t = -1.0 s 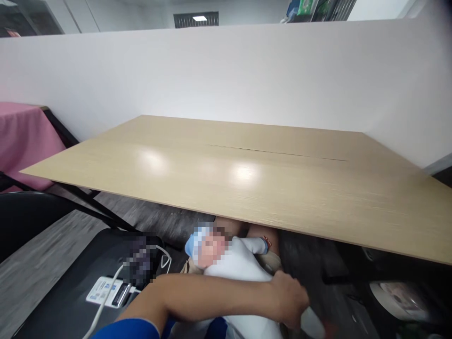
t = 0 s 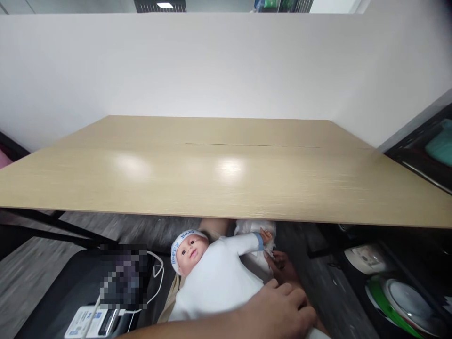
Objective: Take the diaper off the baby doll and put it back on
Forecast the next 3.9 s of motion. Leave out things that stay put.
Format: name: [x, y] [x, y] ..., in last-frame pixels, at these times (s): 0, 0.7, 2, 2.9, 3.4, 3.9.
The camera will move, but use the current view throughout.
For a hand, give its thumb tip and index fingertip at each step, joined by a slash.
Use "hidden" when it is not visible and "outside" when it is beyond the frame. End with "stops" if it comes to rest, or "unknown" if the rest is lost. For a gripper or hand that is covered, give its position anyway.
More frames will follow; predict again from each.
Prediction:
baby doll in white outfit: [244, 299] [241, 296] [258, 325] [247, 216] [238, 177] [232, 150]

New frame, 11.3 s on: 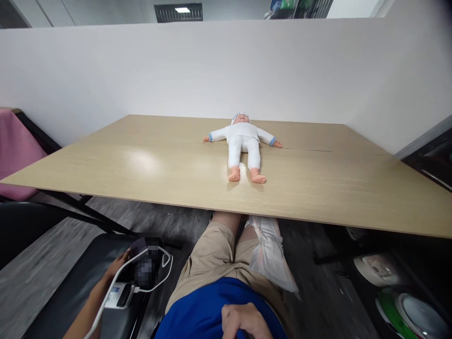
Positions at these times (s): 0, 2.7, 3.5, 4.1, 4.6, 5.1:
baby doll in white outfit: [243, 138] [243, 138] [241, 136] [235, 130] [235, 126] [238, 127]
white disposable diaper: [268, 252] [239, 212] [239, 205] [239, 169] [239, 158] [239, 158]
right hand: outside [238, 207]/[233, 186] [238, 203]/[229, 187] [232, 150]/[228, 146] [242, 143]/[240, 147] [255, 150]/[248, 140]

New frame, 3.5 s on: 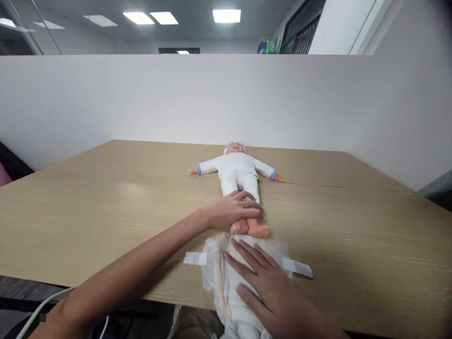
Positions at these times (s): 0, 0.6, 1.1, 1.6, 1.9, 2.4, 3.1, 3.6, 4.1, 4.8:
baby doll in white outfit: [238, 175] [231, 173] [231, 170] [234, 170] [234, 171] [234, 186] stops
white disposable diaper: [239, 290] [238, 216] [236, 201] [236, 203] [236, 203] [236, 203] [234, 178] [233, 194] [237, 198] [236, 198]
left hand: [245, 224]/[258, 222] [253, 157]/[252, 149] [251, 158]/[251, 152] [236, 202]/[241, 186] [205, 216]/[223, 206] [218, 218]/[225, 199] [226, 160]/[222, 166] [225, 173]/[222, 178] [252, 177]/[251, 177] [255, 189]/[253, 182]
right hand: [237, 290]/[223, 257] [228, 191]/[222, 184] [239, 183]/[237, 186] [259, 198]/[248, 183] [269, 211]/[253, 210] [272, 207]/[255, 212] [249, 164]/[248, 169] [246, 175]/[243, 181] [265, 197]/[271, 199] [254, 180]/[262, 189]

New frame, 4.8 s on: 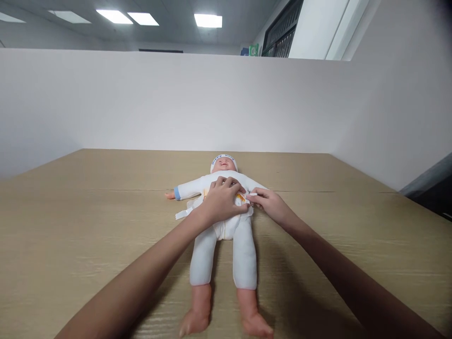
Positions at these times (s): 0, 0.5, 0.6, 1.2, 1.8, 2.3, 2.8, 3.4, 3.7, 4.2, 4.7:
left hand: [248, 206]/[246, 197] [227, 196]/[227, 177] [211, 193]/[213, 183] [190, 199]/[182, 210] [209, 186]/[207, 198] [214, 255]/[216, 255] [221, 241]/[210, 243] [217, 238]/[215, 239] [216, 234]/[205, 226] [221, 232]/[220, 231] [218, 229]/[213, 227]
right hand: [247, 196]/[256, 205] [245, 212]/[240, 192] [249, 208]/[241, 189] [214, 197]/[221, 194] [217, 190]/[225, 199] [225, 252]/[221, 251] [231, 237]/[239, 248] [231, 243]/[230, 242] [235, 232]/[243, 230] [237, 227]/[238, 231] [237, 229]/[241, 231]

